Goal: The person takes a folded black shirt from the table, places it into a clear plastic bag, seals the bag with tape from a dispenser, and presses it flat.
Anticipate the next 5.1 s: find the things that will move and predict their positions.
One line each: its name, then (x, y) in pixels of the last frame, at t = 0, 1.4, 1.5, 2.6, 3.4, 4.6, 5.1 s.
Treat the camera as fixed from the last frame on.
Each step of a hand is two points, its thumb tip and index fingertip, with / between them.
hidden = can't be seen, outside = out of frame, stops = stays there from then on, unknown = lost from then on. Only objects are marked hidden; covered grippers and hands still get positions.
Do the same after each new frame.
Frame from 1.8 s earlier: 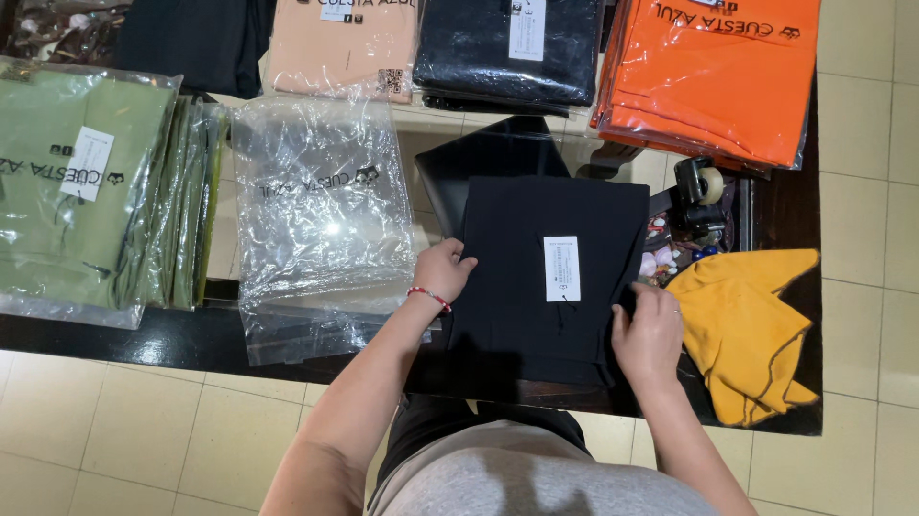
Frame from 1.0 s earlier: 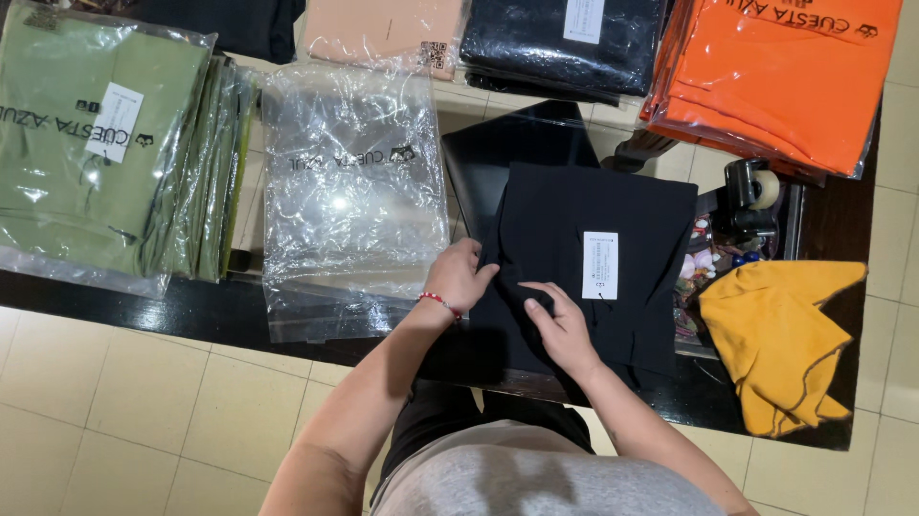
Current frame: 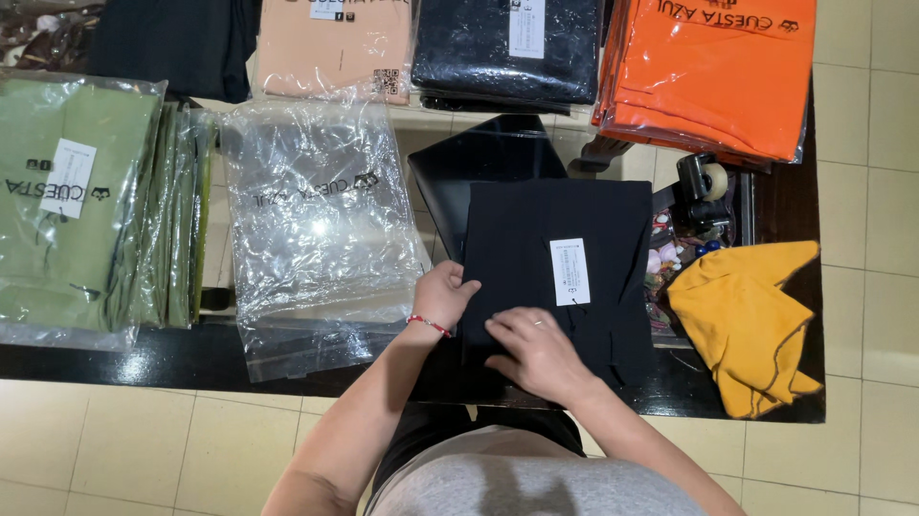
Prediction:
folded black garment with white tag: (554, 284) (559, 269) (557, 268) (465, 355) (396, 383) (434, 304) (403, 269)
clear plastic Cuesta Azul bag: (322, 235) (322, 235) (322, 235) (324, 206) (331, 224) (386, 311) (394, 316)
left hand: (478, 293)/(464, 283) (566, 342)/(562, 323) (570, 349)/(565, 329) (337, 322)/(344, 319) (335, 309)/(363, 298) (464, 448)/(494, 418) (495, 458)/(515, 425)
right hand: (494, 363)/(496, 328) (538, 288)/(564, 283) (539, 290)/(564, 281) (485, 409)/(489, 389) (416, 428)/(424, 416) (447, 345)/(457, 339) (392, 295)/(411, 280)

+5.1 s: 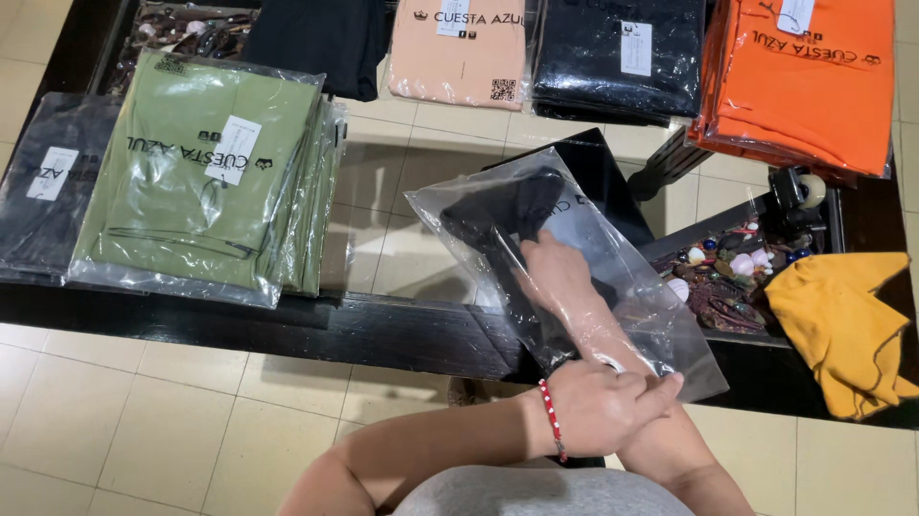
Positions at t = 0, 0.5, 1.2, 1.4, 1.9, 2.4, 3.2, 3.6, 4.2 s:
folded black garment with white tag: (526, 255) (520, 244) (518, 263) (516, 259) (520, 268) (517, 270) (514, 270) (504, 263) (497, 260)
clear plastic Cuesta Azul bag: (557, 280) (542, 270) (529, 276) (528, 272) (541, 272) (537, 275) (524, 285) (518, 280) (517, 277)
left hand: (655, 418)/(676, 386) (630, 425)/(660, 391) (612, 429)/(631, 389) (605, 427)/(632, 393) (624, 440)/(637, 389) (612, 435)/(635, 394) (595, 444)/(594, 437) (594, 429)/(605, 422) (597, 435)/(619, 419)
right hand: (515, 278)/(530, 266) (500, 268)/(515, 256) (465, 314)/(470, 291) (499, 284)/(485, 269) (513, 220)/(512, 189) (515, 220)/(528, 190) (489, 372)/(476, 335) (467, 339)/(456, 308) (451, 318)/(444, 292)

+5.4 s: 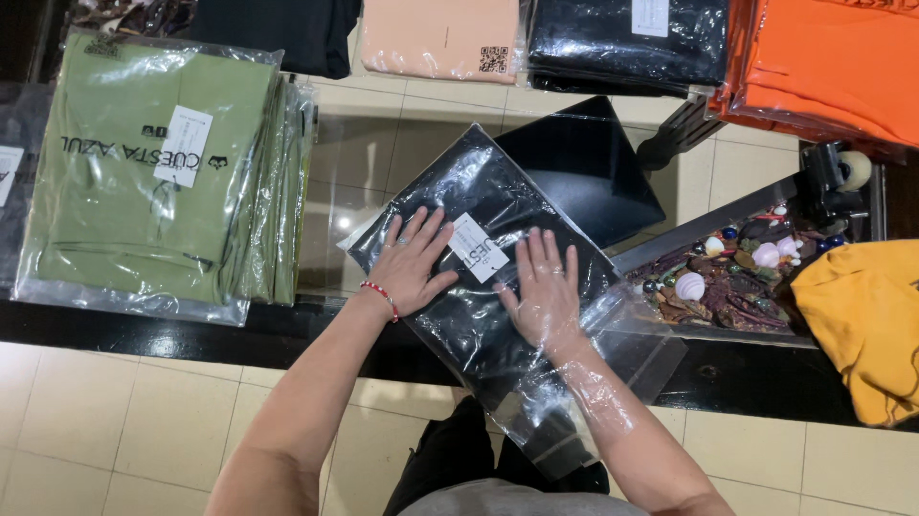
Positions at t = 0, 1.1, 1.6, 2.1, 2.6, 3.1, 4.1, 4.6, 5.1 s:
folded black garment with white tag: (482, 261) (480, 263) (480, 263) (483, 269) (478, 261) (493, 269) (551, 288) (761, 181) (592, 246)
clear plastic Cuesta Azul bag: (507, 291) (505, 293) (505, 295) (506, 298) (502, 290) (522, 278) (586, 270) (823, 147) (586, 271)
left hand: (462, 288)/(455, 235) (462, 287)/(457, 235) (466, 293)/(465, 243) (472, 307)/(474, 249) (463, 421)/(494, 344) (538, 407)/(540, 336) (594, 213)/(584, 188) (668, 145)/(691, 99) (482, 305)/(514, 299)
right hand: (491, 297)/(517, 256) (471, 303)/(483, 266) (482, 366)/(443, 362) (511, 405)/(494, 343) (516, 376)/(498, 315) (623, 366)/(620, 332) (646, 325)/(673, 333) (916, 260)/outside (657, 386)/(646, 373)

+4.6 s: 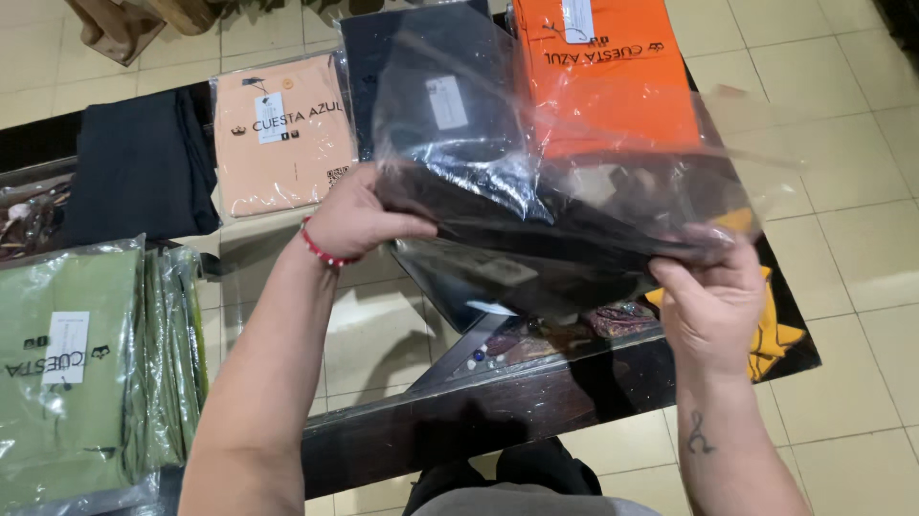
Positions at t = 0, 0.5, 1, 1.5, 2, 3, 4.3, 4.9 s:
folded black garment with white tag: (528, 244) (462, 312) (456, 318) (456, 315) (448, 313) (454, 314) (446, 309) (447, 307)
clear plastic Cuesta Azul bag: (546, 215) (463, 335) (456, 344) (457, 341) (451, 340) (454, 341) (447, 311) (448, 307)
left hand: (439, 245)/(438, 209) (385, 396)/(408, 382) (474, 406)/(471, 357) (455, 418)/(456, 369) (454, 412)/(457, 367) (371, 508)/(394, 452) (376, 393)/(375, 396) (377, 389)/(369, 395)
right hand: (651, 273)/(688, 248) (554, 418)/(540, 410) (471, 361)/(480, 315) (473, 294)/(497, 252) (455, 341)/(446, 300) (539, 460)/(529, 443) (535, 387)/(534, 385) (530, 378)/(540, 378)

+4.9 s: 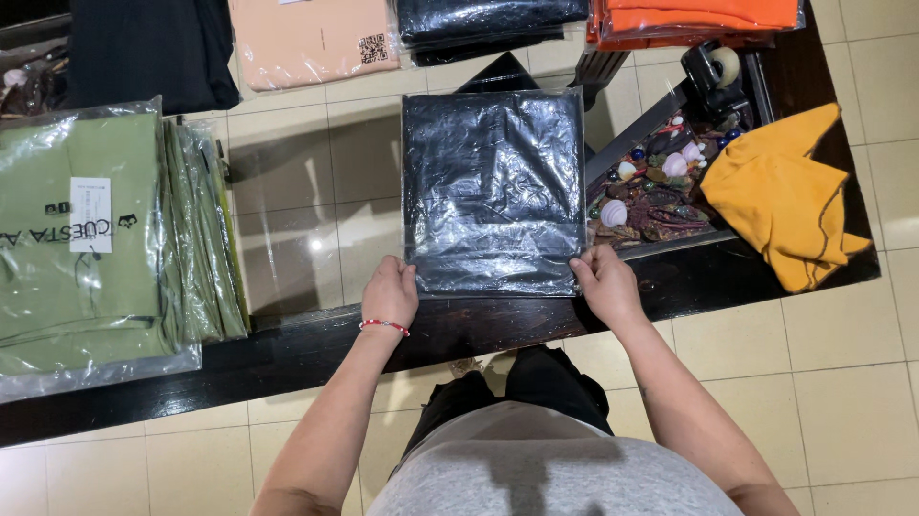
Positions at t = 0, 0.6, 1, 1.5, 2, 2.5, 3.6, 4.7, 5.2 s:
folded black garment with white tag: (492, 195) (493, 195) (498, 219) stops
clear plastic Cuesta Azul bag: (492, 196) (493, 196) (498, 220) stops
left hand: (415, 277)/(407, 283) (524, 253)/(511, 215) (528, 277)/(519, 242) (528, 276)/(521, 241) (529, 273)/(521, 237) (528, 267)/(520, 237) (528, 282)/(521, 243) (499, 310)/(480, 270) (545, 317)/(532, 274)
right hand: (575, 272)/(584, 274) (575, 272)/(586, 274) (558, 259)/(580, 223) (472, 201)/(484, 152) (460, 199)/(474, 154) (430, 195)/(437, 159) (534, 328)/(533, 284) stops

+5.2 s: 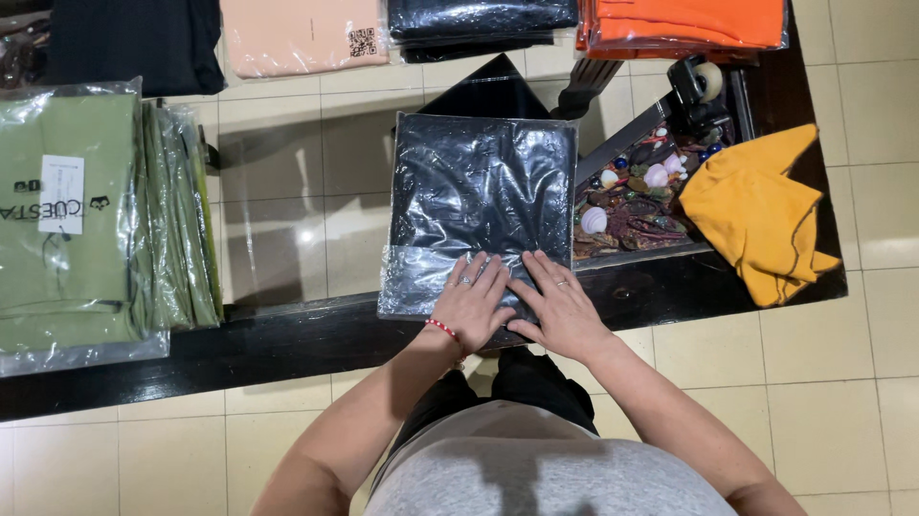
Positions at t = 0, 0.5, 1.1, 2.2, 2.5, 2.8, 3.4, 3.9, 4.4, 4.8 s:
left hand: (518, 320)/(508, 277) (519, 303)/(508, 268) (517, 277)/(510, 265) (513, 270)/(508, 273) (512, 269)/(509, 272) (512, 268)/(509, 271) (512, 269)/(508, 272) (512, 271)/(508, 272) stops
right hand: (509, 335)/(511, 289) (549, 287)/(550, 261) (544, 279)/(548, 275) (531, 269)/(534, 263) (524, 270)/(529, 265) (525, 271)/(528, 268) (544, 276)/(545, 276) (610, 264)/(611, 262) (791, 217)/(800, 212) (800, 140)/(802, 140)

